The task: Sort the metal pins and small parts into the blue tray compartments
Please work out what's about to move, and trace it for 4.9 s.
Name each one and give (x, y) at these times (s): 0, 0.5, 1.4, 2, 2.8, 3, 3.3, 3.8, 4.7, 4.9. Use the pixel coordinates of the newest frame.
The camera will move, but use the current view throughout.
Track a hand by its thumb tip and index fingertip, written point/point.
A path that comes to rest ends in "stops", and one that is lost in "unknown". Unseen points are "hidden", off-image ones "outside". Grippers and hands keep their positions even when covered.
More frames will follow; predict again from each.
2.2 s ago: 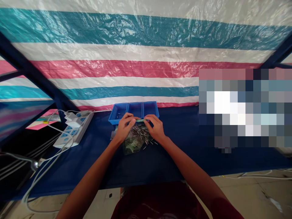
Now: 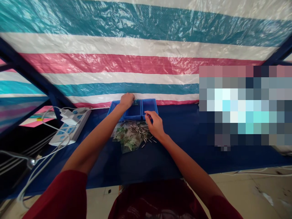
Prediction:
thin metal pin: hidden hidden hidden hidden hidden hidden (147, 113) (143, 117) (140, 120) (138, 121)
left hand: (131, 101)/(133, 101) (132, 101)/(134, 99) (135, 115)/(137, 117) (137, 120)/(138, 121) (137, 121)/(138, 122) (136, 120)/(137, 121) (136, 120)/(139, 119) (136, 120)/(138, 120) (136, 119)/(136, 120) (134, 118)/(134, 119)
right hand: (146, 116)/(143, 113) (146, 116)/(143, 113) (143, 124)/(143, 125) (143, 125)/(143, 126) (144, 122)/(143, 123) (146, 117)/(144, 119) (146, 114)/(145, 112) (145, 114)/(146, 115) (142, 117)/(144, 118) (142, 118)/(143, 119)

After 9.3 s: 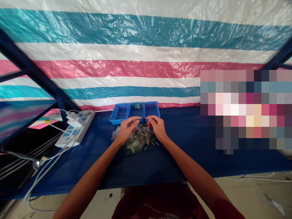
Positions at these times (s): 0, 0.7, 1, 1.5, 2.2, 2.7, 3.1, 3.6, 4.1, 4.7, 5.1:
left hand: (140, 121)/(141, 119) (140, 122)/(141, 116) (138, 120)/(139, 116) (136, 119)/(136, 124) (136, 119)/(137, 125) (141, 124)/(141, 120) (141, 124)/(142, 122) (141, 123)/(141, 123) (138, 120)/(138, 120) (125, 113)/(123, 111) (135, 120)/(137, 119)
right hand: (148, 117)/(146, 120) (144, 122)/(144, 124) (145, 121)/(146, 123) (146, 119)/(147, 122) (147, 119)/(147, 121) (147, 118)/(148, 121) (147, 118)/(148, 121) (148, 118)/(148, 120) (149, 117)/(148, 120) (149, 118)/(147, 120) (145, 129)/(145, 129)

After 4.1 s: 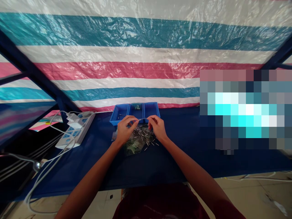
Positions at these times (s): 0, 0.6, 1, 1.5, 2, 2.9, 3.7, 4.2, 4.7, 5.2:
left hand: (138, 121)/(138, 121) (124, 114)/(123, 112) (135, 120)/(136, 119) (135, 121)/(137, 121) (136, 122)/(138, 121) (136, 122)/(139, 122) (139, 123)/(141, 122) (139, 124)/(140, 122) (141, 126)/(141, 125) (140, 124)/(140, 124)
right hand: (148, 118)/(148, 121) (149, 119)/(147, 121) (145, 129)/(145, 129) (145, 130)/(146, 131) (147, 123)/(144, 122) (145, 123)/(144, 124) (146, 122)/(147, 123) stops

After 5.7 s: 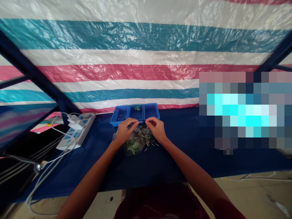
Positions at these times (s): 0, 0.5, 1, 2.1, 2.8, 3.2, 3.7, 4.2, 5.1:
left hand: (138, 122)/(138, 123) (139, 122)/(139, 122) (139, 123)/(139, 124) (138, 123)/(138, 122) (140, 124)/(139, 123) (140, 124)/(140, 123) (133, 120)/(131, 121) (137, 122)/(139, 120) (140, 123)/(139, 120)
right hand: (146, 121)/(146, 123) (146, 120)/(147, 123) (146, 120)/(147, 124) (146, 121)/(147, 124) (146, 120)/(146, 125) (146, 121)/(146, 126) (147, 120)/(145, 124) (147, 120)/(146, 125) (139, 128)/(140, 128)

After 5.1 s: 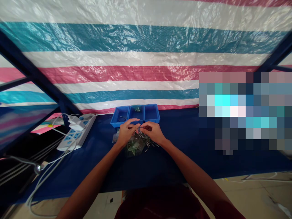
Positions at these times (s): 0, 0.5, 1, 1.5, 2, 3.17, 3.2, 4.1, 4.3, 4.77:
thin metal pin: (139, 127) (139, 128) (140, 125) (142, 124) (138, 121) (124, 117) (124, 117) hidden hidden hidden
left hand: (140, 124)/(140, 120) (141, 125)/(141, 121) (137, 122)/(138, 120) (139, 124)/(139, 124) (134, 120)/(134, 126) (125, 117)/(125, 120) (125, 117)/(125, 120) (124, 115)/(124, 118) (126, 116)/(126, 118) (131, 118)/(131, 120)
right hand: (140, 129)/(140, 129) (140, 129)/(140, 130) (143, 125)/(143, 128) (145, 122)/(145, 128) (147, 121)/(144, 124) (147, 121)/(144, 125) (147, 121)/(144, 125) (146, 124)/(146, 127) (144, 130)/(146, 129) (143, 132)/(146, 132)

